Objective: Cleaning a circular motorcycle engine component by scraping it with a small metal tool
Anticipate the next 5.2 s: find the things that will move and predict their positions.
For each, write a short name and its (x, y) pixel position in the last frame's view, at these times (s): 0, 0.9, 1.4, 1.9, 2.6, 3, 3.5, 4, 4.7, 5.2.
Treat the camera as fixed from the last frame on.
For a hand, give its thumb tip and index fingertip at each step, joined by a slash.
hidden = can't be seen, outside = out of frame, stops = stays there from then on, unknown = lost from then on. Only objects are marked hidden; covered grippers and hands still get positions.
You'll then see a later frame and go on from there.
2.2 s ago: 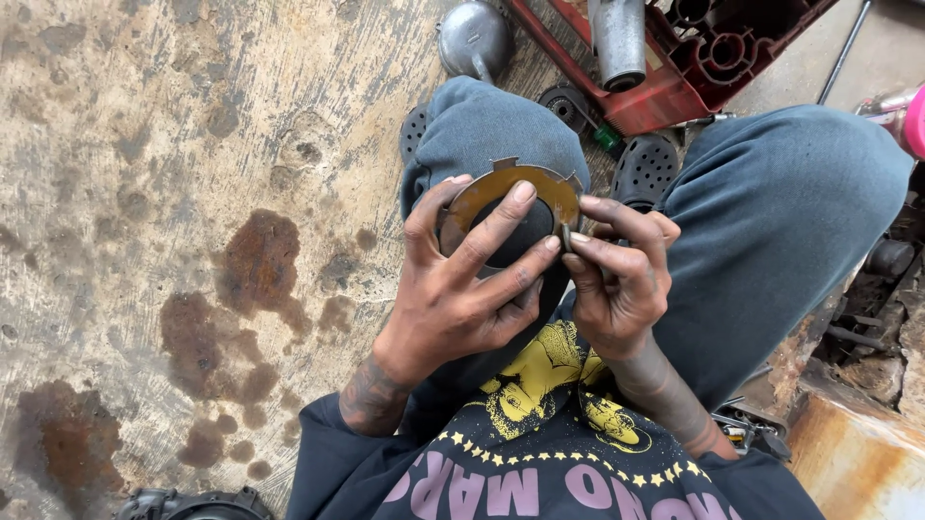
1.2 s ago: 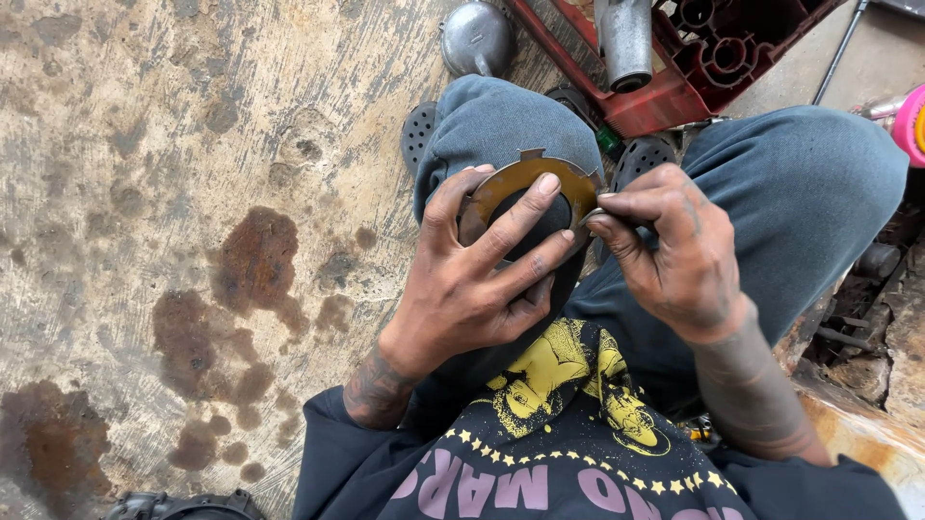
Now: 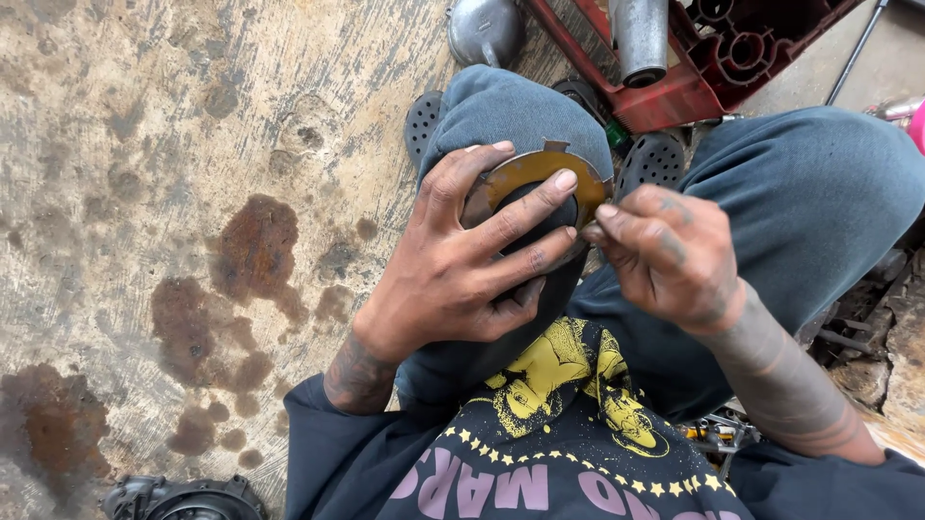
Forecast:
small metal scraping tool: (590, 225) (589, 230) (588, 222) (602, 207) (599, 215) (597, 225) (599, 224) (601, 220) (589, 222) (624, 208)
left hand: (543, 266)/(569, 234) (544, 267)/(573, 233) (540, 264)/(570, 234) (538, 265)/(570, 234) (535, 269)/(571, 236) (534, 268)/(569, 237) (537, 268)/(570, 237) (538, 271)/(574, 227) (541, 269)/(548, 189) (602, 313)/(554, 184)
right hand: (594, 232)/(603, 221) (592, 236)/(599, 224) (593, 230)/(598, 219) (605, 212)/(620, 201) (603, 225)/(609, 212) (588, 234)/(605, 215) (587, 234)/(611, 213) (587, 231)/(616, 217) (596, 222)/(623, 214) (639, 191)/(647, 189)

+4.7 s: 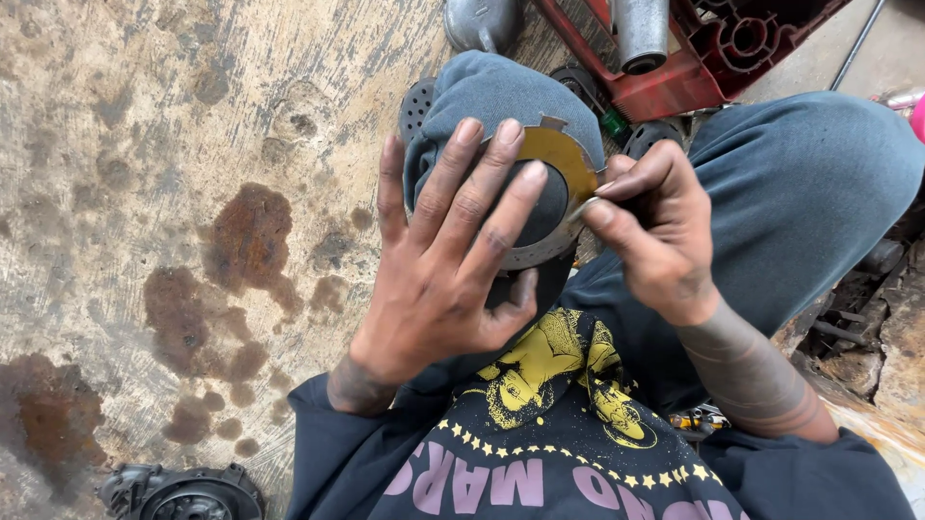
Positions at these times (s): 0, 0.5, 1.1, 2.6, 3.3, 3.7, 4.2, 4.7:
small metal scraping tool: (584, 209) (620, 195) (609, 205) (589, 219) (606, 200) (603, 205) (600, 209) (592, 216)
left hand: (534, 258)/(541, 174) (596, 303)/(547, 169) (584, 270)/(551, 169) (586, 257)/(558, 169) stops
right hand: (591, 209)/(618, 201) (635, 177)/(643, 175) (626, 194)/(644, 188) (584, 223)/(610, 222) (601, 207)/(632, 207) (597, 211)/(624, 209) (597, 215)/(624, 214) (589, 222)/(614, 217)

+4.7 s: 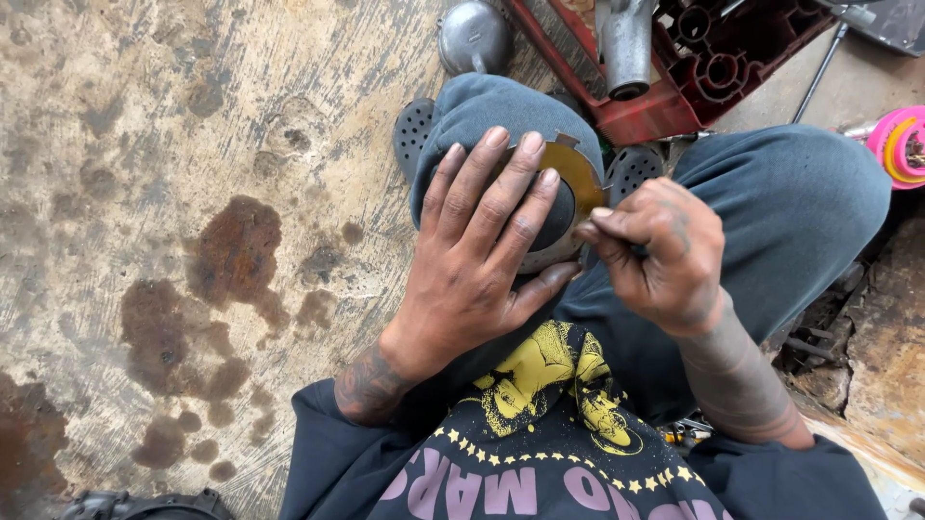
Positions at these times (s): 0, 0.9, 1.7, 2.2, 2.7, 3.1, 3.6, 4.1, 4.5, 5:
small metal scraping tool: (585, 222) (602, 197) (599, 199) (589, 216) (591, 211) (590, 211) (596, 205) (581, 221) (586, 220) (576, 224)
right hand: (582, 228)/(605, 224) (600, 199)/(630, 201) (596, 203)/(624, 202) (584, 220)/(609, 219) (585, 213)/(610, 214) (586, 219)/(610, 218) (594, 210)/(619, 208) (580, 226)/(600, 220) (585, 226)/(607, 224) (575, 230)/(593, 224)

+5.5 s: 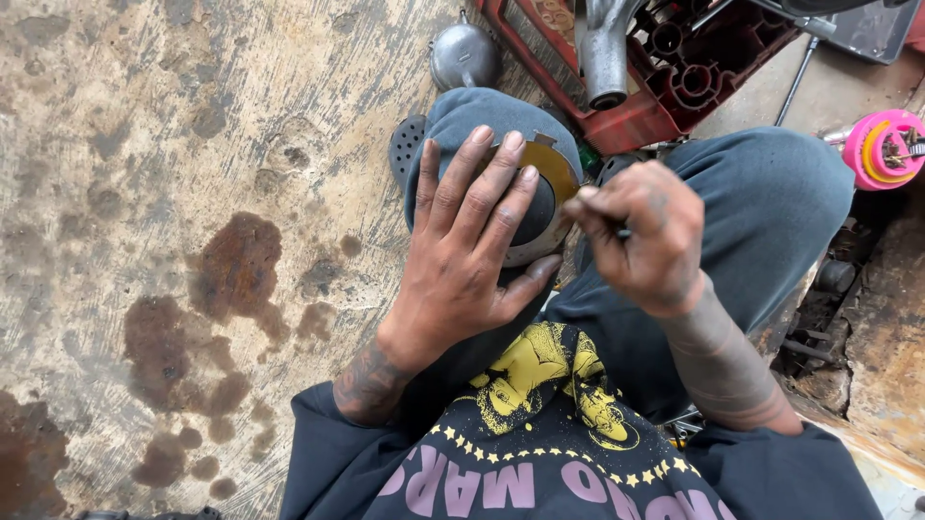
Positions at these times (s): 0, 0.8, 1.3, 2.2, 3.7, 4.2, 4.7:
small metal scraping tool: (574, 199) (564, 213) (573, 199) (577, 209) (577, 213) (562, 224) (578, 207)
right hand: (570, 206)/(594, 208) (562, 217)/(582, 219) (571, 205)/(594, 205) (573, 215)/(595, 215) (577, 216)/(598, 219) (564, 231)/(579, 227) (577, 214)/(596, 213)

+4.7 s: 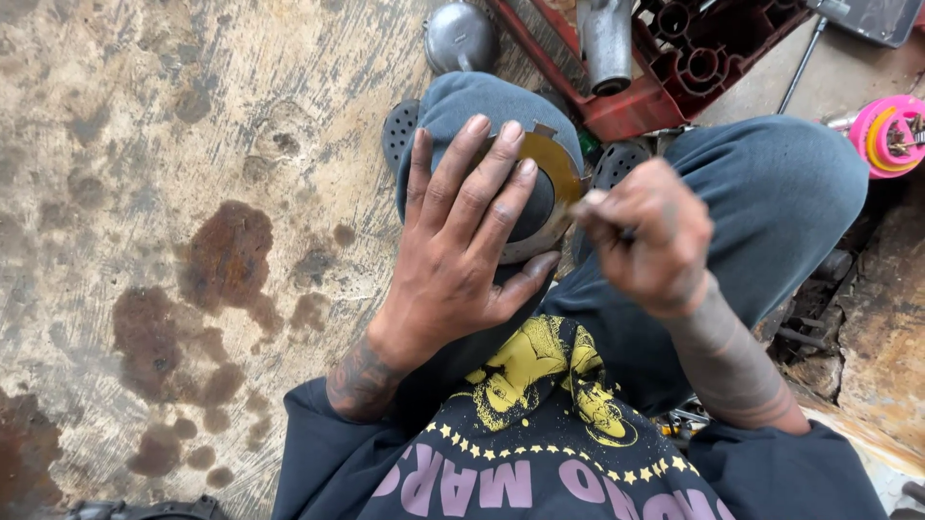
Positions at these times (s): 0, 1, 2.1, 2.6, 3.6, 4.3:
small metal scraping tool: (580, 204) (558, 230) (559, 230) (570, 213) (555, 235) (565, 223)
right hand: (579, 211)/(599, 211) (560, 237)/(574, 235) (563, 233)/(575, 231) (568, 222)/(589, 219) (562, 236)/(573, 236) (564, 226)/(581, 228)

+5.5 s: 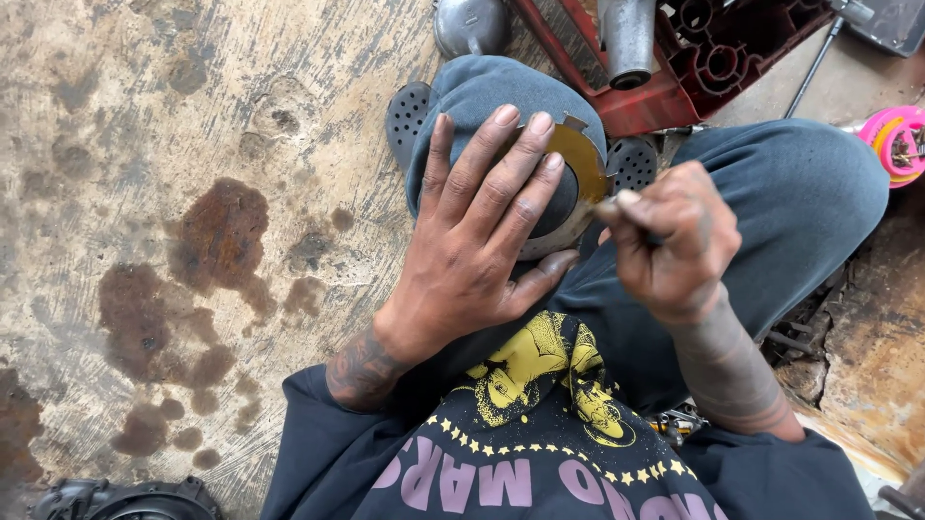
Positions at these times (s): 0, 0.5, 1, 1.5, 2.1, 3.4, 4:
small metal scraping tool: (608, 202) (592, 220) (584, 227) (600, 209) (589, 220) (586, 226) (585, 227)
right hand: (602, 206)/(632, 212) (592, 227)/(608, 232) (588, 233)/(605, 233) (602, 217)/(621, 223) (590, 225)/(611, 229) (587, 233)/(603, 229) (587, 237)/(601, 230)

